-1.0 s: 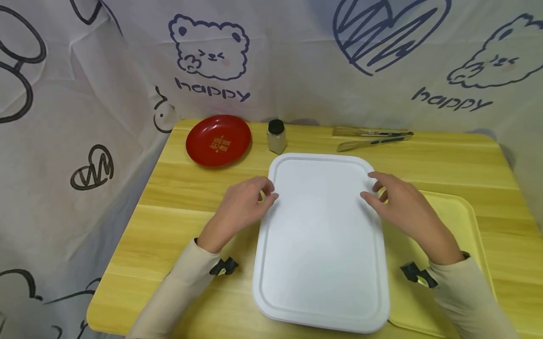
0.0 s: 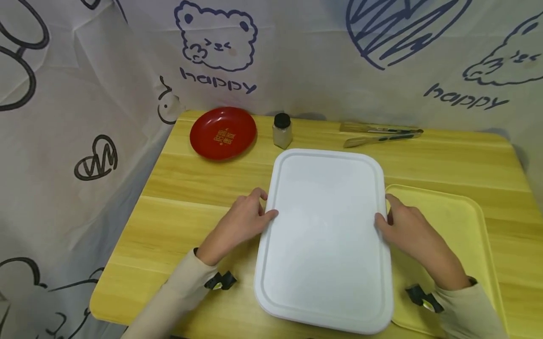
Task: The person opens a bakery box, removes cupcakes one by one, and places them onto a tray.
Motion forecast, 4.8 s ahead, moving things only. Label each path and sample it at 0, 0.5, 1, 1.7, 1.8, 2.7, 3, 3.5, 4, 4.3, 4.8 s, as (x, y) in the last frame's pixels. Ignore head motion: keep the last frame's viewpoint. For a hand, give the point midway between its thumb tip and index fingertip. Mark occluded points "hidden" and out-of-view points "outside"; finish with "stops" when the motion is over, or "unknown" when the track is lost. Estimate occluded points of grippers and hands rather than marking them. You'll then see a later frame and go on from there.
white rectangular box lid: (326, 233) (318, 234) (280, 233) (233, 233) (227, 231) (194, 244) (193, 243) (187, 240) (179, 233) stops
left hand: (271, 204) (261, 202) (227, 203) (186, 210) (181, 210) (154, 218) (156, 218) (154, 213) (148, 205) (146, 206) (149, 199)
right hand: (372, 202) (367, 201) (328, 203) (275, 200) (268, 201) (235, 219) (232, 216) (230, 221) (223, 224) (220, 222) (219, 217)

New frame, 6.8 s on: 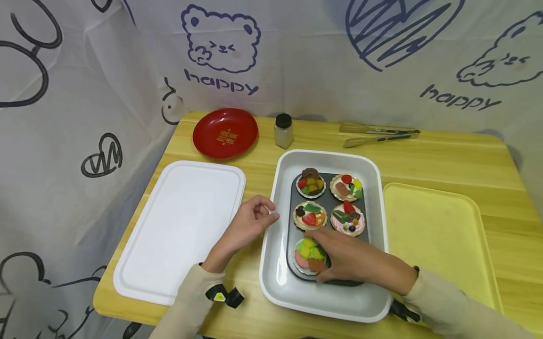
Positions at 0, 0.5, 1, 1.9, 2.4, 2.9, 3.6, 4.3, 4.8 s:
cupcake with yellow-green and pink topping: (311, 255) (306, 254) (301, 251) (295, 246) (298, 244) (328, 226) (458, 192) (472, 200) (470, 202)
right hand: (306, 253) (302, 245) (293, 246) (293, 242) (292, 239) (323, 221) (445, 191) (458, 199) (458, 199)

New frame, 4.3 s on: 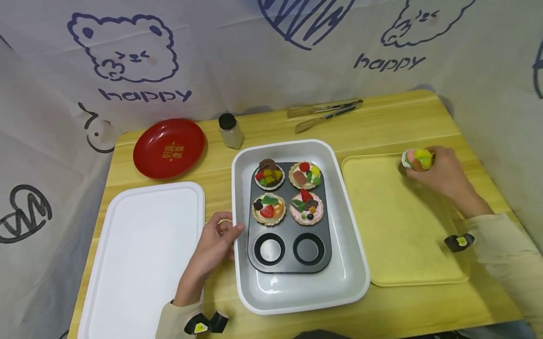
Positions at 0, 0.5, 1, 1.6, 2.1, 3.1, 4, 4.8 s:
pink frosted cupcake with strawberry: (306, 207) (306, 207) (306, 207) (306, 207) (306, 207) (304, 206) (304, 205) (310, 193)
right hand: (406, 162) (405, 162) (411, 156) (358, 152) (301, 174) (297, 205) (299, 202) (305, 193)

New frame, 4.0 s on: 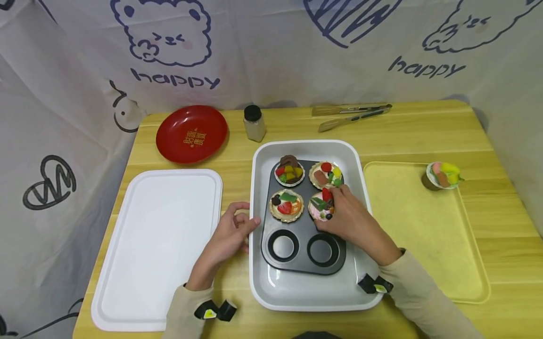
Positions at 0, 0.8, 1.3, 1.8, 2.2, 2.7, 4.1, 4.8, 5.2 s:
pink frosted cupcake with strawberry: (322, 206) (332, 195) (364, 177) (398, 164) (392, 168) (390, 170) stops
right hand: (318, 203) (327, 194) (355, 176) (386, 166) (383, 168) (381, 170) (358, 164) (288, 200) (282, 204)

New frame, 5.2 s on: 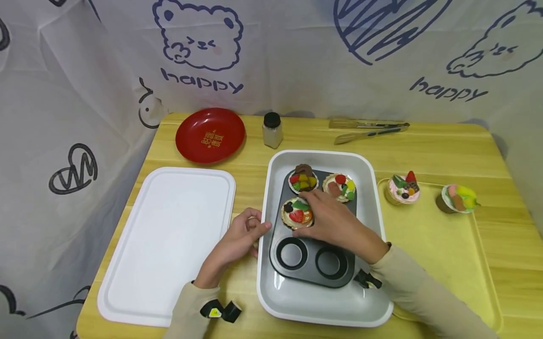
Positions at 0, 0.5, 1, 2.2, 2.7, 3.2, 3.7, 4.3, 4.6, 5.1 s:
cream cupcake with strawberry, blackberry and leaves: (297, 213) (296, 213) (295, 212) (344, 199) (414, 202) (456, 221) (469, 228) stops
right hand: (293, 211) (295, 211) (296, 210) (340, 200) (403, 202) (442, 220) (452, 230) (452, 232) (456, 225) (422, 190)

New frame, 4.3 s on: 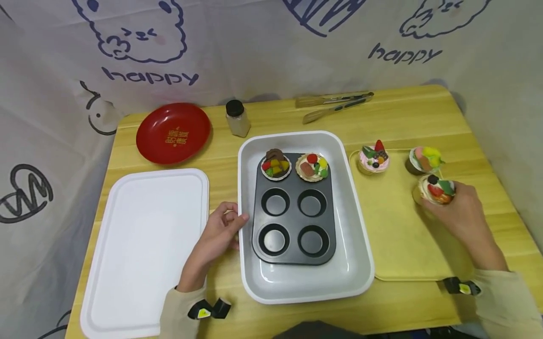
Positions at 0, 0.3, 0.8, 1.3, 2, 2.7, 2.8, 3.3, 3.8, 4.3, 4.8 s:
right hand: (420, 196) (423, 189) (386, 161) (311, 162) (303, 160) (303, 165) (303, 166) (307, 171) (309, 169) (308, 169) (309, 160)

